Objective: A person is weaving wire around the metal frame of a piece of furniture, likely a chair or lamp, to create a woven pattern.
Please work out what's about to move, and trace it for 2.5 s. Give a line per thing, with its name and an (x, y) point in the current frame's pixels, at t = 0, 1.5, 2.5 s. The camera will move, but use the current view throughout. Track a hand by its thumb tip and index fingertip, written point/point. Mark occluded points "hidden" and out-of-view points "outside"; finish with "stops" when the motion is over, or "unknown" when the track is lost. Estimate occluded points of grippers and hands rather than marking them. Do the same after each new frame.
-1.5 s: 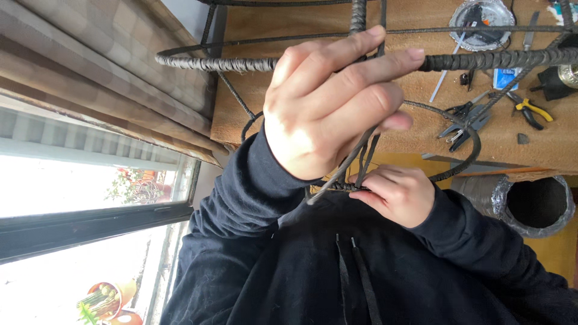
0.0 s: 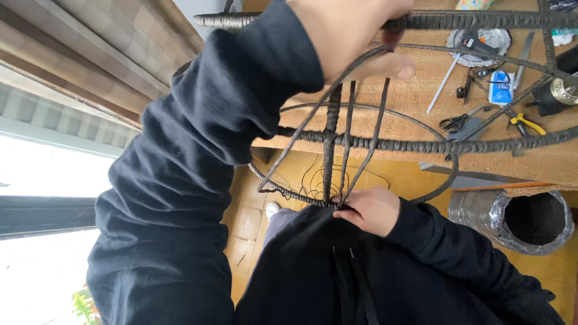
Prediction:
round wrapped metal frame: (361, 104) (339, 85) (339, 94)
dark weaving wire strands: (354, 135) (317, 148) (311, 158)
left hand: (411, 79)/(375, 45) (336, 144)/(325, 140) (322, 187)/(322, 183)
right hand: (336, 217)/(337, 210) (321, 151)/(322, 143) (326, 166)/(316, 172)

